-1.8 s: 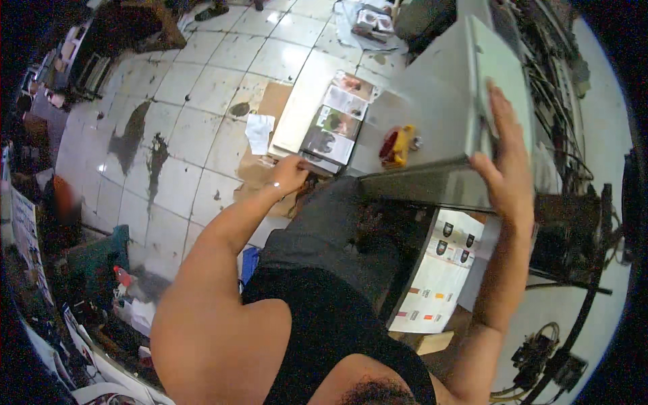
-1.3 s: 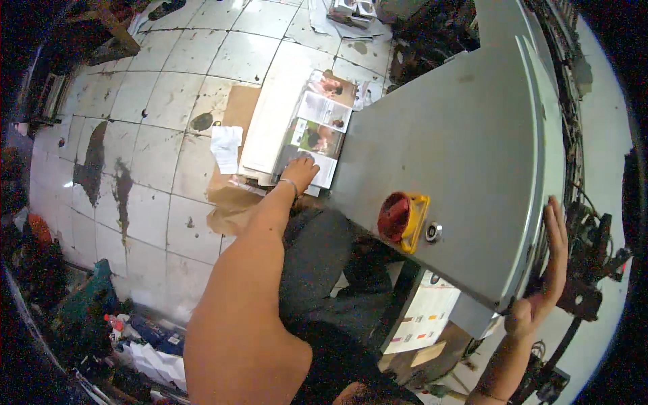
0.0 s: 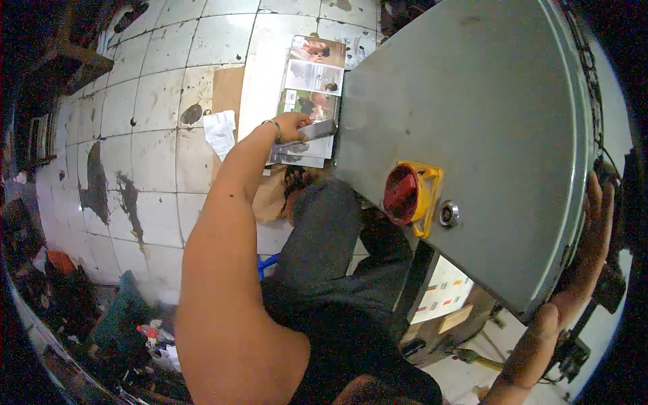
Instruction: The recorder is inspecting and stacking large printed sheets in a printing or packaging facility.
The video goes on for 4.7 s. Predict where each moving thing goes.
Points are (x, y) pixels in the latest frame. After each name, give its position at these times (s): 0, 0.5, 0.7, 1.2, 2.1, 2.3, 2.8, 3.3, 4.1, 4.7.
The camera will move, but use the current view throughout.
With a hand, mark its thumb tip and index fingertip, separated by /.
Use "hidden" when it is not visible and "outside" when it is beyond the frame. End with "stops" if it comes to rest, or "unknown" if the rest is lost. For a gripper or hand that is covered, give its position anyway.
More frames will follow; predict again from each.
bundle of printed sheets: (312, 93) (316, 90) (318, 90) (299, 71) (492, 397) (522, 367) (535, 333) (490, 310) (448, 293) (463, 297)
left hand: (307, 140)/(311, 121) (309, 146)/(322, 140) (308, 136)/(310, 126) (278, 41)/(282, 21) unknown
right hand: (540, 310)/(610, 183) (531, 315)/(593, 181) (530, 310)/(587, 178) (539, 249)/(588, 188) unknown

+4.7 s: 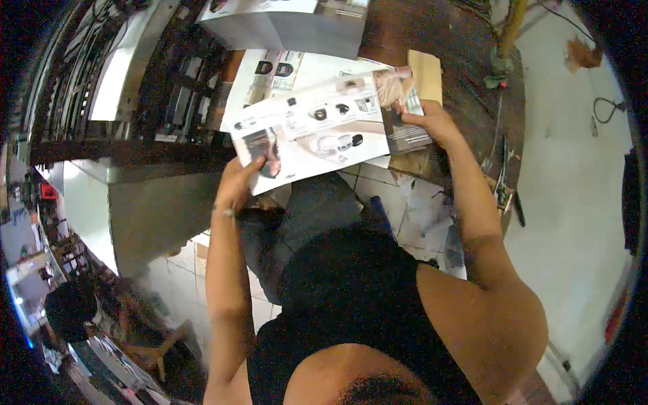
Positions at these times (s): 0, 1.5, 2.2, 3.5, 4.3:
bundle of printed sheets: (326, 128) (324, 110) (319, 92) (312, 105) (311, 101)
left hand: (266, 153)/(271, 154) (262, 145)/(252, 124) (253, 127)/(243, 107) (250, 132)/(234, 104) (246, 115)/(237, 94)
right hand: (400, 114)/(403, 108) (412, 117)/(413, 89) (401, 90)/(401, 74) (401, 101)/(399, 76) (395, 92)/(390, 74)

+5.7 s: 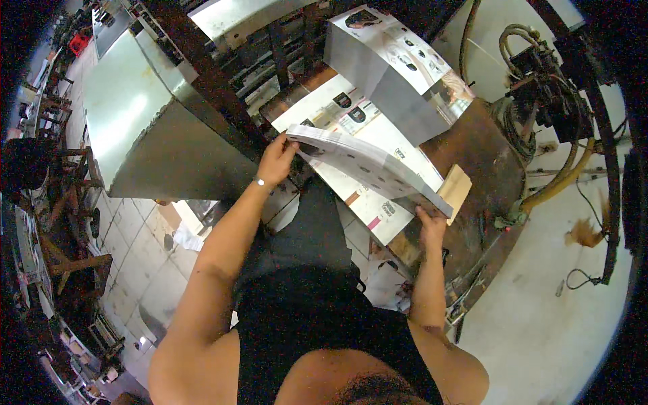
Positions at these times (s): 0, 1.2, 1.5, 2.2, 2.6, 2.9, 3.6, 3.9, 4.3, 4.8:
bundle of printed sheets: (367, 170) (369, 165) (356, 180) (354, 177) (355, 175) (357, 178) (430, 120) (436, 100) (426, 92) (423, 90)
left hand: (296, 143)/(297, 134) (292, 139)/(291, 130) (299, 136)/(295, 131) (300, 139)/(284, 131) (280, 157)/(291, 164) (281, 153)/(287, 157) (334, 62)/(345, 66) (363, 34)/(374, 38) (352, 31)/(359, 37) (352, 30)/(359, 35)
right hand: (418, 206)/(430, 195) (423, 209)/(428, 200) (412, 214)/(413, 205) (409, 210)/(405, 207) (410, 209)/(406, 207) (411, 211)/(408, 209) (488, 199)/(486, 181) (487, 160)/(484, 149) (473, 143)/(469, 134) (465, 137)/(460, 137)

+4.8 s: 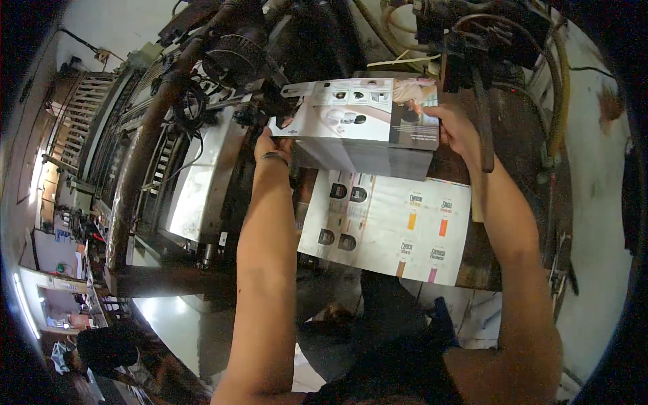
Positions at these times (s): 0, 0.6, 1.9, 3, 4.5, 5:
bundle of printed sheets: (354, 111) (351, 110) (354, 110) (352, 113) (315, 92) (315, 92)
light wooden block: (477, 206) (477, 206) hidden (443, 130) (457, 194) (457, 194)
left hand: (264, 122)/(274, 121) (257, 123)/(273, 120) (246, 109)/(272, 94) (237, 107)/(266, 92) (322, 362)/(321, 349) (288, 362)/(283, 361)
right hand: (426, 107)/(423, 113) (419, 103)/(416, 111) (426, 99)/(420, 104) (443, 131)/(440, 124) (352, 285)/(346, 254) (184, 397)/(139, 361)

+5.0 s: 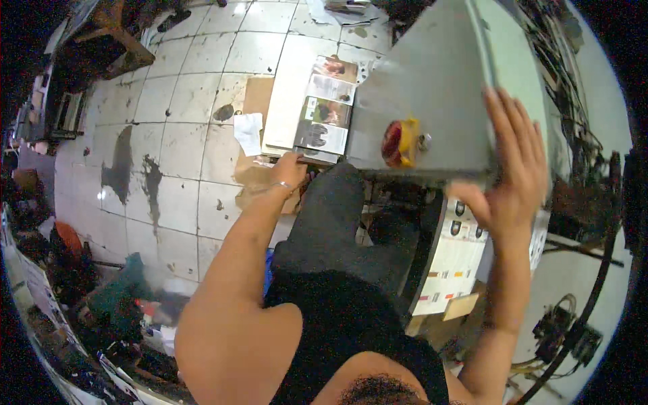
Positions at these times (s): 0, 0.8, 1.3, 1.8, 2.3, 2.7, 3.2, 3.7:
bundle of printed sheets: (327, 107) (329, 107) (330, 102) (334, 93) (275, 88) (190, 138) (502, 277) (548, 332)
left hand: (303, 162)/(299, 153) (320, 148)/(323, 142) (322, 132)/(332, 131) (326, 112)/(324, 103) (287, 51)/(278, 35) unknown
right hand: (443, 189)/(498, 92) (448, 211)/(502, 120) (454, 186)/(492, 104) (460, 173)/(499, 102) (468, 147)/(509, 88) unknown

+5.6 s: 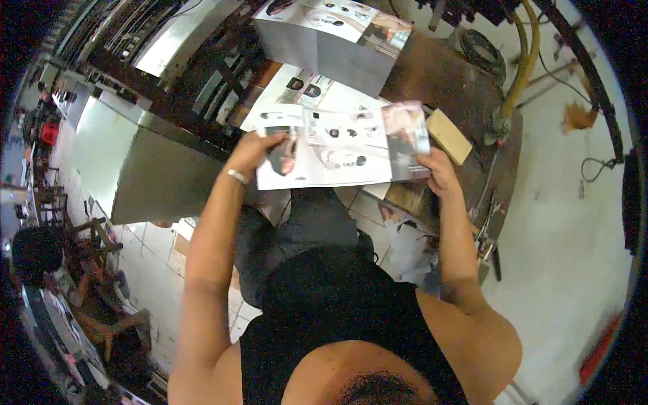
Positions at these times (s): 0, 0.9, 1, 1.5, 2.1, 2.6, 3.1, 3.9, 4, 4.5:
bundle of printed sheets: (344, 147) (357, 158) (356, 157) (356, 157) (358, 126) (354, 144) (352, 131) (349, 132) (352, 130) (351, 143)
left hand: (289, 137)/(296, 139) (316, 147)/(305, 138) (305, 143)/(301, 138) (299, 150)/(297, 144) (304, 126)/(292, 111) (292, 157)/(286, 132) (298, 128)/(288, 114) (291, 135)/(284, 118) (288, 131)/(284, 114) (289, 143)/(286, 124)
right hand: (412, 157)/(406, 148) (403, 149)/(411, 146) (416, 147)/(412, 144) (424, 155)/(422, 154) (420, 141)/(423, 126) (430, 161)/(434, 143) (412, 139)/(418, 126) (422, 143)/(423, 122) (419, 140)/(420, 120) (418, 152)/(417, 130)

